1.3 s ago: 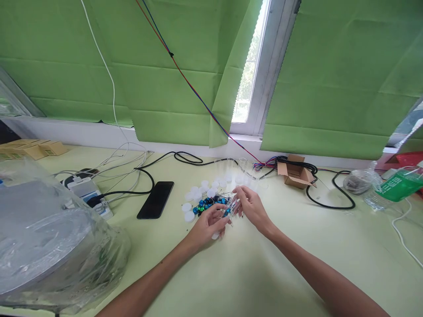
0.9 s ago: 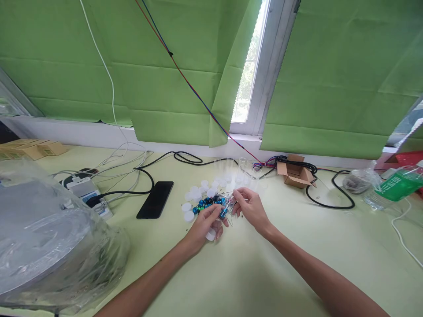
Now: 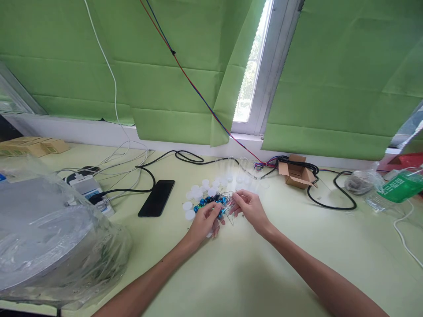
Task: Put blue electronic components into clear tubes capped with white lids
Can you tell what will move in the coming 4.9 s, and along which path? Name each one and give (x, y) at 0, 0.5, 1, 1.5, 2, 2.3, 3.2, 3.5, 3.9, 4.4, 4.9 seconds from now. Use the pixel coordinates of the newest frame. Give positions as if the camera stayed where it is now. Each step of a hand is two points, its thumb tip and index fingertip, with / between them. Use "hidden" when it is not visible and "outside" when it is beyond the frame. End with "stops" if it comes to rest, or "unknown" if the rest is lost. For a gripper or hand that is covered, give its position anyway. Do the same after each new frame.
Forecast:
bunch of blue components with wire leads: (223, 211) (223, 212) (225, 217) (225, 219) (224, 220) (224, 221) (221, 223) stops
left hand: (222, 204)/(224, 212) (223, 204)/(223, 212) (225, 207)/(226, 217) (226, 210)/(227, 221) (226, 210)/(228, 220) (226, 209)/(228, 220) (226, 211)/(228, 221) (226, 211)/(227, 222) (227, 212)/(226, 223) (227, 212)/(226, 223) (226, 210)/(227, 216)
right hand: (231, 193)/(232, 201) (231, 195)/(229, 203) (235, 202)/(236, 211) (236, 211)/(239, 216) (234, 213)/(241, 216) (233, 212)/(240, 215) (241, 212)/(241, 217) (241, 214)/(242, 217) (241, 216)/(243, 217) (239, 217)/(244, 218) (236, 204)/(241, 210)

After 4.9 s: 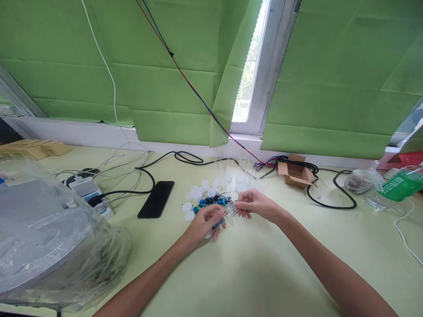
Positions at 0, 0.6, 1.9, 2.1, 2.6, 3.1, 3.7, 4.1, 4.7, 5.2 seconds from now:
clear tube with white base: (216, 225) (221, 219) (225, 231) (227, 231) (229, 227) (229, 227) (228, 227) (227, 228) stops
bunch of blue components with wire leads: (219, 223) (222, 212) (224, 227) (226, 227) (227, 222) (227, 223) (226, 224) (225, 225) (225, 227) (224, 229)
white lid: hidden hidden hidden hidden (193, 193) (201, 198) (207, 202) (207, 203) (209, 206) (209, 206)
left hand: (225, 211)/(226, 216) (228, 215)/(225, 204) (201, 199)/(201, 200) (201, 198)/(201, 200) (198, 193)/(200, 195) (206, 195)/(208, 199) (208, 192)/(213, 199) (209, 193)/(218, 201) (210, 196)/(218, 202) (217, 202)/(220, 204)
right hand: (235, 205)/(240, 211) (223, 206)/(223, 204) (222, 211)/(221, 216) (223, 210)/(221, 216) (228, 205)/(219, 212) (227, 206)/(218, 213) (224, 210)/(217, 215) (222, 212)/(214, 215) (220, 213)/(214, 220) (219, 215)/(212, 220)

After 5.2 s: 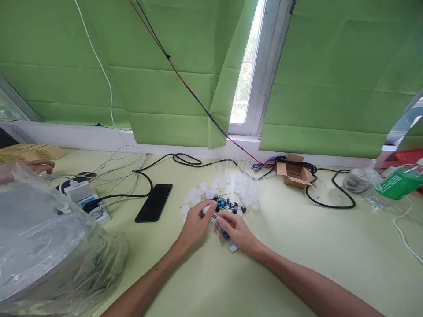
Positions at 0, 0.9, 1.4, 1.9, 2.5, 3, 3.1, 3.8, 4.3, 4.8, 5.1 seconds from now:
white lid: (208, 209) (209, 208) (208, 209) (207, 210) (207, 211) (209, 209) (209, 209) (206, 214) (206, 216) stops
left hand: (215, 204)/(219, 207) (215, 206)/(218, 207) (215, 205)/(217, 206) (215, 204)/(217, 207) (213, 205)/(217, 208) (217, 207)/(219, 207) (220, 210)/(219, 206) (218, 209)/(214, 219) (215, 210)/(211, 221) stops
right hand: (218, 218)/(211, 223) (215, 223)/(211, 219) (216, 222)/(211, 221) (216, 222)/(212, 222) (216, 223)/(211, 220) (216, 223)/(211, 220) (217, 224)/(212, 221) (214, 235)/(210, 226) (215, 237)/(209, 227) (215, 240)/(210, 232) (215, 241)/(211, 232)

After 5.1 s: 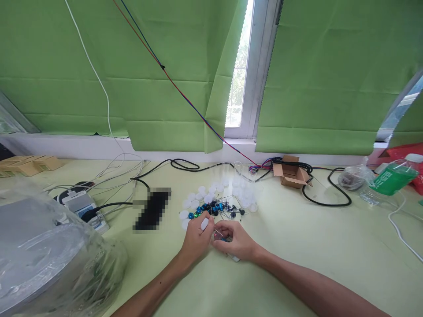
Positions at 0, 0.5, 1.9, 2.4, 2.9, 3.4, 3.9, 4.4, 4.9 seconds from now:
clear tube with white base: (225, 242) (224, 242) (224, 236) (223, 237) (225, 235) (225, 237) (221, 235) (228, 208) (203, 177)
bunch of blue components with wire leads: (223, 239) (223, 238) (222, 235) (223, 239) (225, 231) (225, 233) (222, 234) (228, 210) (210, 191)
white lid: (204, 224) (205, 224) (209, 212) (212, 209) (212, 210) (212, 212) (212, 214) (224, 199) (201, 171)
left hand: (212, 217)/(210, 228) (212, 218)/(210, 229) (203, 206)/(210, 205) (209, 209)/(215, 204) (216, 213)/(218, 203) (214, 215)/(216, 206) (214, 221)/(214, 206) (208, 223)/(213, 217) (229, 238)/(228, 249)
right hand: (214, 245)/(210, 237) (214, 245)/(209, 237) (214, 232)/(212, 231) (214, 229)/(215, 230) (214, 230)/(218, 226) (214, 233)/(217, 229) (216, 233)/(213, 223) (222, 215)/(218, 193) (202, 178)/(199, 168)

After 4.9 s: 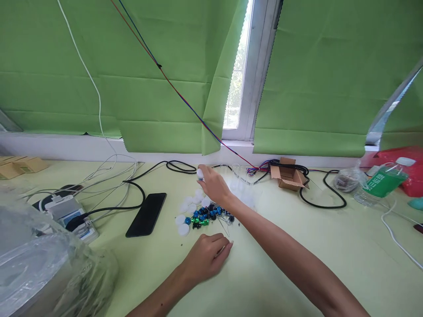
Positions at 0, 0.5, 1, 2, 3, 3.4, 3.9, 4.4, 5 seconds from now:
bunch of blue components with wire leads: (208, 195) (196, 183) (198, 183) (203, 185) stops
right hand: (200, 181)/(197, 171) (198, 184)/(192, 175) (200, 184)/(198, 171) (209, 200)/(205, 195) (218, 218)/(210, 214) stops

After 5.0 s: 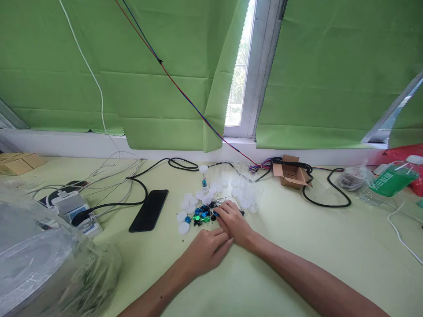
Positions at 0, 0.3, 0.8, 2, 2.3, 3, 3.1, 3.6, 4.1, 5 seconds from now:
bunch of blue components with wire leads: hidden hidden hidden (251, 219) (251, 224) (251, 224) (250, 223) (249, 227) (249, 227) (250, 230)
left hand: (230, 241)/(229, 251) (198, 191)/(199, 189) (201, 169)/(199, 162) (215, 193)/(213, 204) (221, 212)/(222, 220) (221, 204)/(222, 212) (220, 206)/(221, 214) (232, 206)/(236, 217) (240, 200)/(241, 211) (237, 216)/(248, 210)
right hand: (218, 215)/(211, 214) (218, 217)/(212, 214) (220, 212)/(217, 202) (247, 220)/(247, 218) (244, 223)/(245, 220) (246, 223)/(244, 220) (245, 224)/(244, 220) (244, 226)/(241, 221) (244, 228)/(242, 223) (242, 229)/(242, 226)

